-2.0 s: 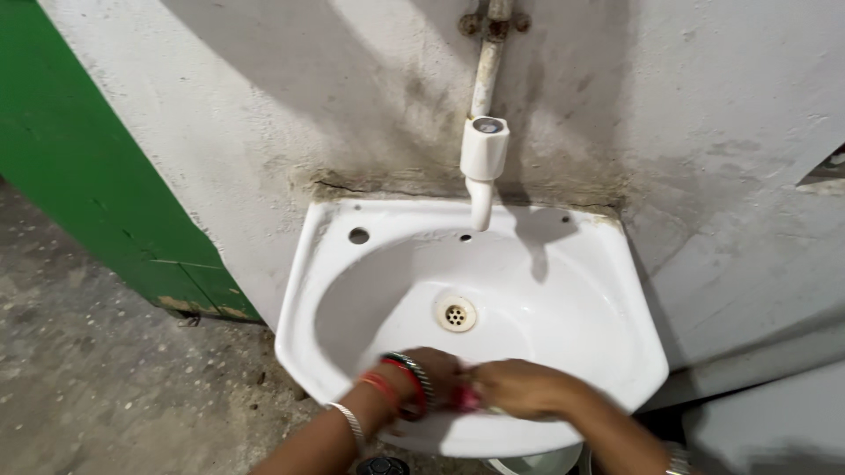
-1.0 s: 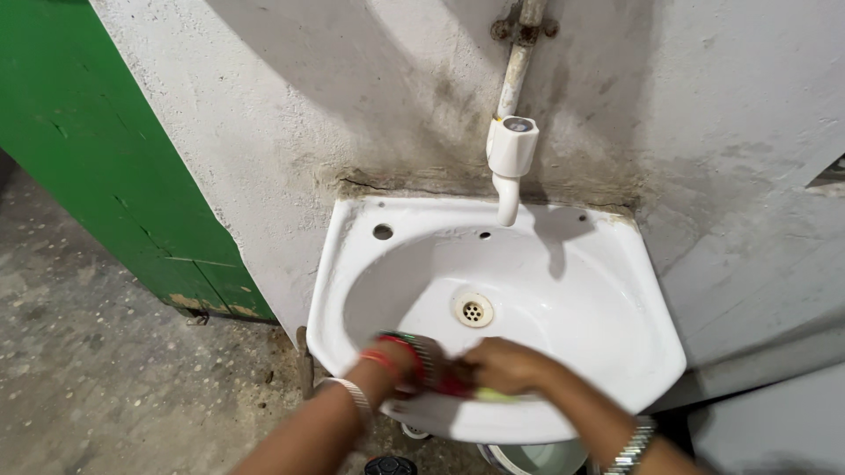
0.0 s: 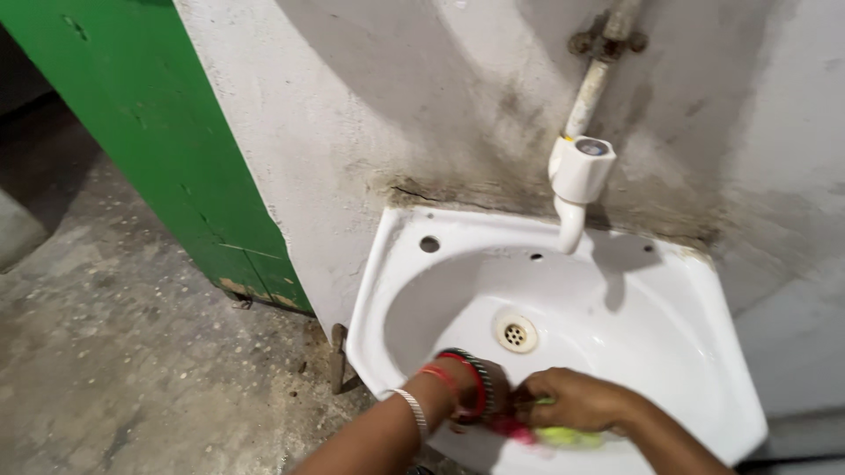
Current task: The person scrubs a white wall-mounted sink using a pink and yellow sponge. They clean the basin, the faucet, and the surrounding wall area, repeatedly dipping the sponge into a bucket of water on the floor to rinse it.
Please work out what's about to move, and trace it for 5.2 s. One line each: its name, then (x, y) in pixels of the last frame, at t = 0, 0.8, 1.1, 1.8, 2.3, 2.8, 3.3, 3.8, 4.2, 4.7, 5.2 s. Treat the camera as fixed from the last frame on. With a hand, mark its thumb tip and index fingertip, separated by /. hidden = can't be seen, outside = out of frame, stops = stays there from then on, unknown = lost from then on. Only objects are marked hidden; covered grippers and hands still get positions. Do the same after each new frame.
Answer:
pink and yellow sponge: (531, 427) (501, 322) (493, 293) (518, 274) (494, 267) (528, 271) (572, 306) (498, 272) (610, 376) (573, 370) (551, 387)
left hand: (496, 427)/(479, 416) (446, 345)/(437, 332) (490, 329)/(492, 306) (505, 302)/(534, 292) (482, 299)/(495, 288) (509, 303)/(530, 289) (551, 304)/(567, 296) (489, 303)/(506, 291) (604, 371)/(614, 360) (558, 377)/(547, 345) (542, 375)/(525, 360)
right hand: (528, 423)/(517, 412) (470, 356)/(456, 323) (526, 325)/(513, 313) (549, 315)/(546, 308) (510, 294)/(509, 286) (544, 303)/(544, 293) (577, 314)/(574, 300) (526, 296)/(519, 293) (636, 364)/(625, 359) (590, 351)/(589, 345) (567, 376)/(561, 362)

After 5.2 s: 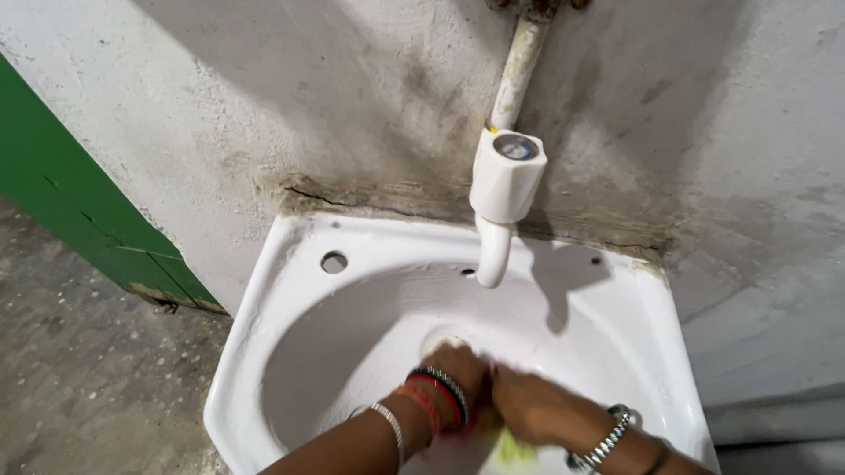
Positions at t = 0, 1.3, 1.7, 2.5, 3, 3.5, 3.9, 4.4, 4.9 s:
pink and yellow sponge: (494, 425) (403, 423) (419, 420) (397, 415) (364, 398) (405, 454) (369, 436) (368, 398) (490, 334)
left hand: (483, 412)/(466, 391) (374, 418)/(369, 385) (410, 406)/(401, 383) (363, 409)/(366, 383) (318, 373)/(331, 335) (332, 379)/(326, 377) (323, 382)/(318, 394) (329, 402)/(322, 409) (331, 398)/(314, 418)
right hand: (512, 412)/(507, 392) (422, 428)/(410, 406) (448, 423)/(430, 380) (427, 418)/(407, 386) (376, 416)/(367, 359) (406, 466)/(383, 422) (367, 429)/(359, 403) (392, 417)/(355, 363) (494, 377)/(483, 358)

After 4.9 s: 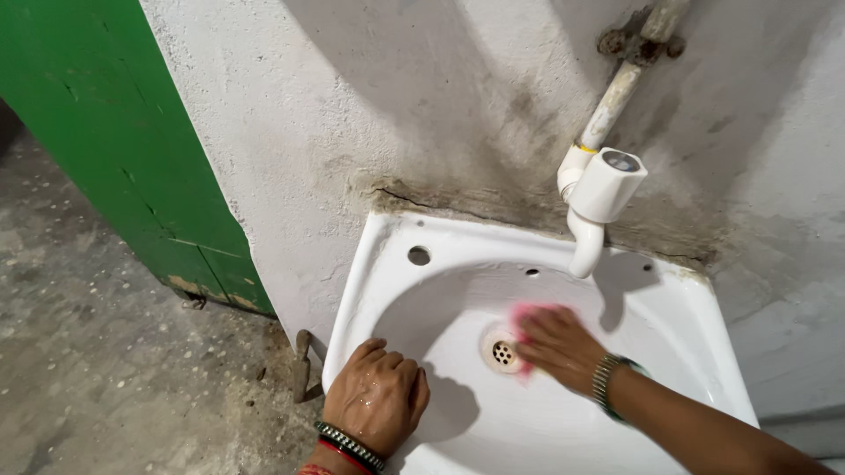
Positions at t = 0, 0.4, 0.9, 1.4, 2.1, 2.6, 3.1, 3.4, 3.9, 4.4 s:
pink and yellow sponge: (531, 332) (554, 328) (514, 301) (421, 349) (499, 347) (482, 351) (480, 337) (563, 409) (504, 336) (428, 348)
left hand: (422, 377)/(404, 395) (421, 371)/(406, 386) (423, 373)/(409, 389) (425, 369)/(413, 379) (420, 364)/(407, 384) (422, 366)/(409, 385) (423, 365)/(409, 383) (423, 365)/(410, 384) (420, 367)/(407, 385) (425, 366)/(411, 378)
right hand: (534, 371)/(524, 354) (556, 361)/(541, 350) (505, 340)/(491, 327) (443, 355)/(412, 336) (515, 349)/(496, 332) (501, 361)/(483, 335) (483, 353)/(478, 324) (567, 405)/(546, 409) (505, 344)/(498, 329) (431, 387)/(414, 338)

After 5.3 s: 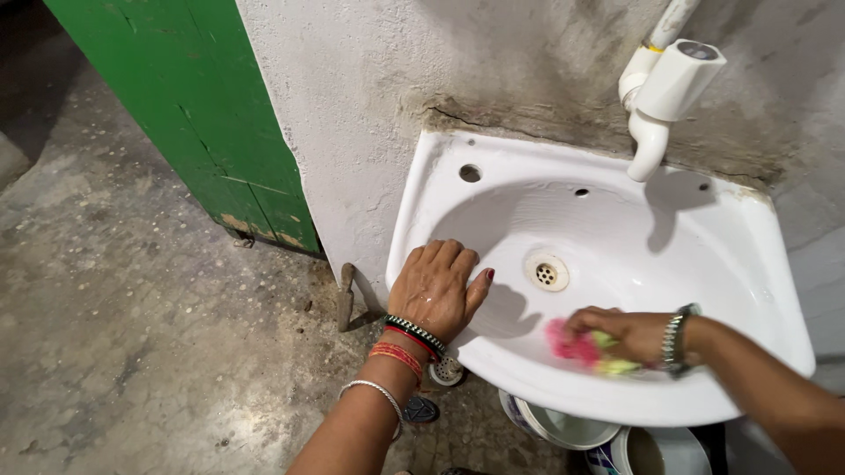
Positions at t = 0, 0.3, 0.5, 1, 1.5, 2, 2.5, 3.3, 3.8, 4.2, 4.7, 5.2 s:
pink and yellow sponge: (588, 344) (562, 294) (549, 267) (537, 270) (541, 266) (528, 260) (578, 279) (565, 235) (594, 213) (514, 218) (586, 235) (615, 228)
left hand: (486, 273)/(470, 266) (481, 277)/(467, 270) (477, 276)/(460, 277) (523, 300)/(517, 265) (534, 280)/(527, 264) (523, 273)/(515, 261) (570, 298)/(557, 284) (556, 262)/(547, 250) (593, 229)/(593, 211) (505, 228)/(504, 215) (586, 219)/(600, 190) (617, 217)/(618, 205)
right hand: (588, 346)/(574, 318) (488, 285)/(458, 248) (550, 285)/(539, 257) (562, 283)/(530, 268) (559, 282)/(543, 258) (548, 271)/(529, 256) (608, 292)/(578, 268) (582, 258)/(571, 238) (605, 246)/(604, 221) (527, 233)/(524, 218) (584, 237)/(586, 230) (612, 241)/(615, 238)

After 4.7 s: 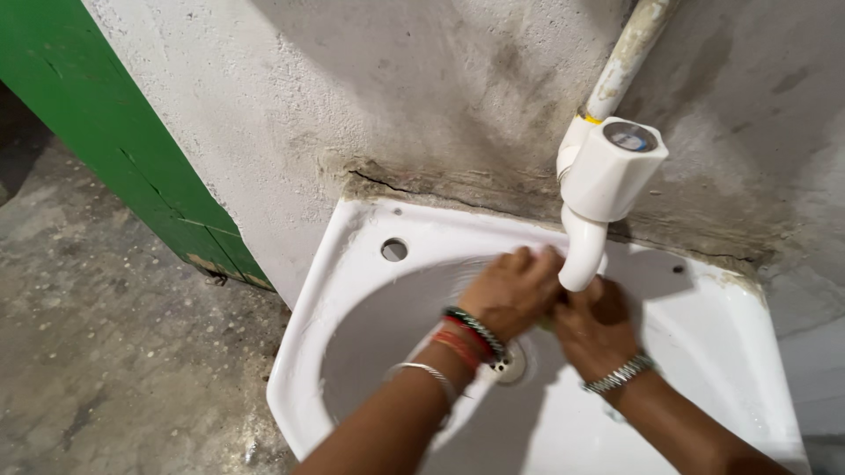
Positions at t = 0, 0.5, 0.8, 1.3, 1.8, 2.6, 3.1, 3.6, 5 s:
pink and yellow sponge: (549, 314) (583, 310) (539, 279) (536, 283) (470, 275) (484, 278) (462, 265) (517, 226) (558, 242)
left hand: (547, 298)/(563, 265) (583, 299)/(585, 284) (520, 278)/(528, 256) (498, 270)/(500, 260) (449, 289)/(458, 265) (455, 304)/(454, 282) (447, 289)/(445, 267) (493, 260)/(500, 242) (531, 249)/(526, 239)
right hand: (550, 313)/(553, 305) (581, 321)/(585, 319) (538, 301)/(539, 292) (598, 321)/(603, 296) (469, 304)/(463, 290) (456, 316)/(461, 297) (456, 301)/(457, 270) (527, 268)/(522, 215) (567, 255)/(548, 210)

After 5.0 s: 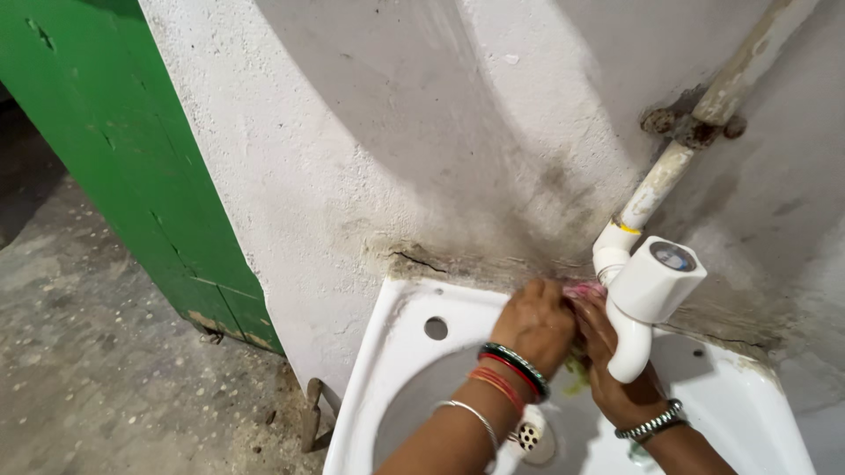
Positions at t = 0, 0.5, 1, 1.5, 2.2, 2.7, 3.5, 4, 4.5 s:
pink and yellow sponge: (578, 323) (434, 285) (723, 376) (671, 359) (734, 423) (730, 415) outside outside outside
left hand: (553, 328)/(547, 318) (418, 298)/(416, 294) (694, 361)/(691, 339) (653, 333)/(653, 328) (718, 412)/(712, 411) (703, 401)/(704, 399) outside/(693, 462) outside/(688, 470) outside/(664, 461)
right hand: (587, 336)/(568, 294) (450, 308)/(434, 289) (730, 393)/(703, 353) (673, 370)/(652, 357) (743, 438)/(717, 405) (735, 429)/(712, 392) outside outside outside

